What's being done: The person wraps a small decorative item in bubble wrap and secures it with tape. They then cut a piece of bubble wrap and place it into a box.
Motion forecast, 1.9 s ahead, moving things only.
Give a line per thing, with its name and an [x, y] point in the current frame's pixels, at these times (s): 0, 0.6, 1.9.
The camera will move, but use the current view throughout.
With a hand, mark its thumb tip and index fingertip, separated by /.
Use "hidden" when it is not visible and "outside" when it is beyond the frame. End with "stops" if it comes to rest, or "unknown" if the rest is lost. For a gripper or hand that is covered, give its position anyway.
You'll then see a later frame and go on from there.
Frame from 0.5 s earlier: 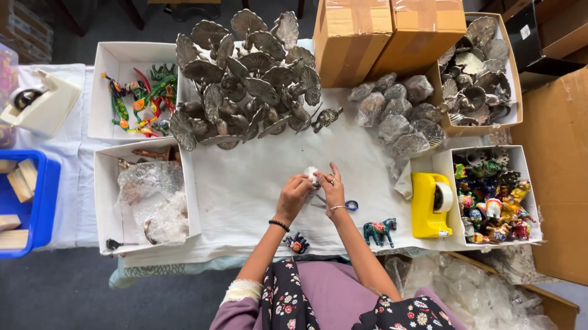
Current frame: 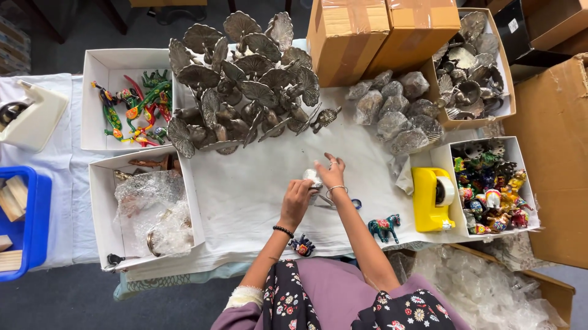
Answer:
bubble-wrapped metal ornament: [311, 180] [291, 185] [281, 182]
left hand: [314, 191]/[312, 183] [274, 183]/[267, 170] [301, 194]/[301, 193]
right hand: [313, 166]/[327, 153] [325, 201]/[320, 198] [385, 228]/[389, 217]

